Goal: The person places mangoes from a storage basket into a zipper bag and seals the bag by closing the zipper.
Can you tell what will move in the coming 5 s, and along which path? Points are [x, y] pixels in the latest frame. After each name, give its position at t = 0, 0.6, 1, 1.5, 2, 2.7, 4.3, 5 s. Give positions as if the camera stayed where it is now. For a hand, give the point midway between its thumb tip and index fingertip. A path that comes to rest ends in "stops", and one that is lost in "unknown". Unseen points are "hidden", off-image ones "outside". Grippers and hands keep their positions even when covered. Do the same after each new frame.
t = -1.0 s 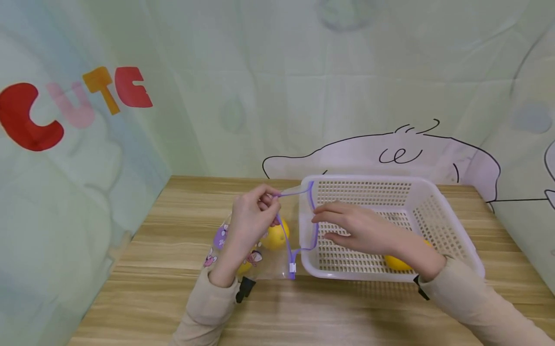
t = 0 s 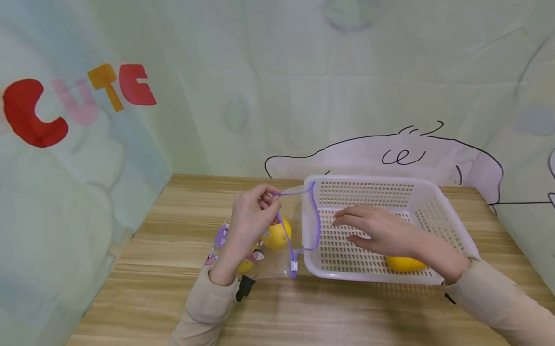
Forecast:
yellow mango: [408, 258] [408, 258] [408, 258] [408, 258] [408, 258] [405, 258] [404, 253] [398, 250]
right hand: [329, 232] [346, 237] [359, 239] [376, 245] [388, 254] [388, 259] [384, 254] [379, 250]

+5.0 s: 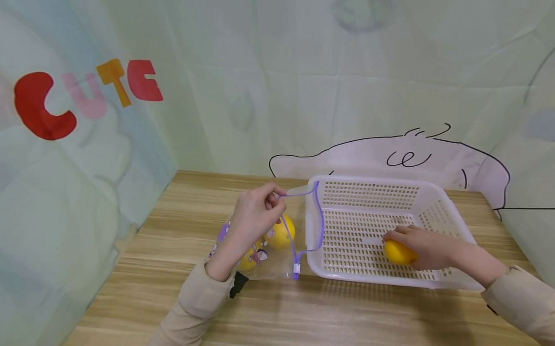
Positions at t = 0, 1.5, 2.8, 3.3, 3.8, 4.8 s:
yellow mango: [402, 252] [383, 241] [361, 233] [348, 233] [334, 235] [316, 229]
right hand: [382, 252] [361, 241] [341, 232] [330, 232] [314, 235] [298, 230]

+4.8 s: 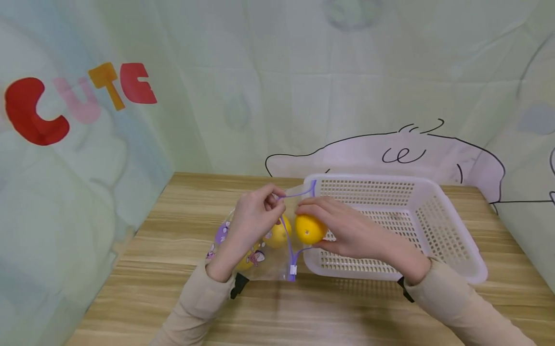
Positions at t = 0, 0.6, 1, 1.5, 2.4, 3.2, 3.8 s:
yellow mango: [311, 228] [306, 224] [304, 222] [302, 219] [282, 238] stops
right hand: [294, 229] [292, 227] [294, 224] [295, 220] [291, 225] [307, 205] [304, 191]

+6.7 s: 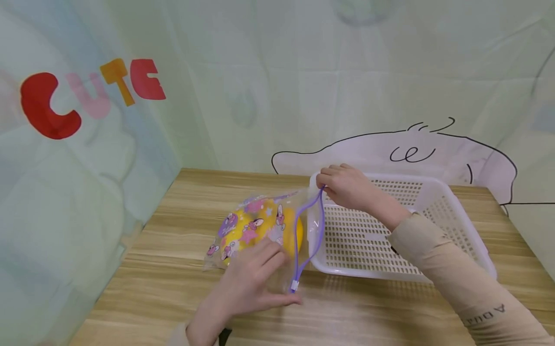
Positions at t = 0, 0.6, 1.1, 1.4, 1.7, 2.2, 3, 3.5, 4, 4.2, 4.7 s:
clear printed zipper bag with purple zip: [267, 235] [266, 235] [265, 233] [262, 231] [261, 226] [259, 222] [253, 224] [255, 222] [256, 223] [256, 223] [252, 226]
yellow mango: [289, 236] [289, 236] [289, 236] [284, 232] [281, 225] [280, 217] [278, 219] [280, 221] [280, 225] [279, 226] [274, 230]
left hand: [287, 281] [282, 285] [271, 275] [254, 266] [231, 257] [207, 244] [183, 225] [192, 219] [196, 218] stops
right hand: [314, 189] [313, 189] [313, 188] [313, 188] [313, 187] [313, 191] [311, 194] [314, 196] [302, 195] [288, 195] [246, 205]

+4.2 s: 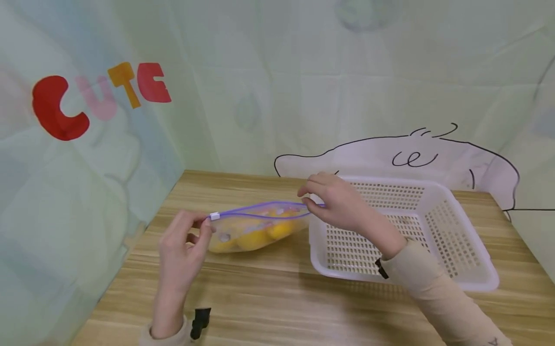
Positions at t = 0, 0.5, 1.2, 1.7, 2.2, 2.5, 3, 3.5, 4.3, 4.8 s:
right hand: [292, 199] [250, 208] [212, 215] [202, 218] [202, 219] [202, 219] [203, 218] [204, 218] stops

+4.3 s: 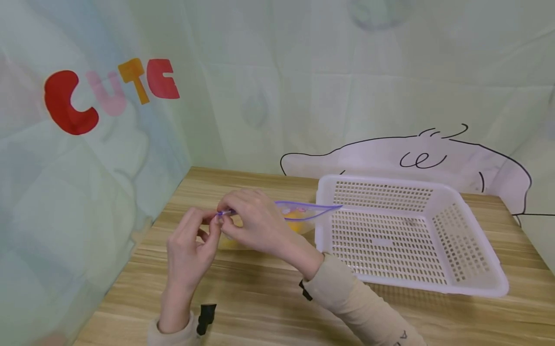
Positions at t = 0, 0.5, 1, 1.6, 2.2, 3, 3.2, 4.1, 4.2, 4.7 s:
right hand: [213, 215] [215, 215] [220, 213] [224, 213] [226, 213] [228, 212] [229, 212] [233, 212] stops

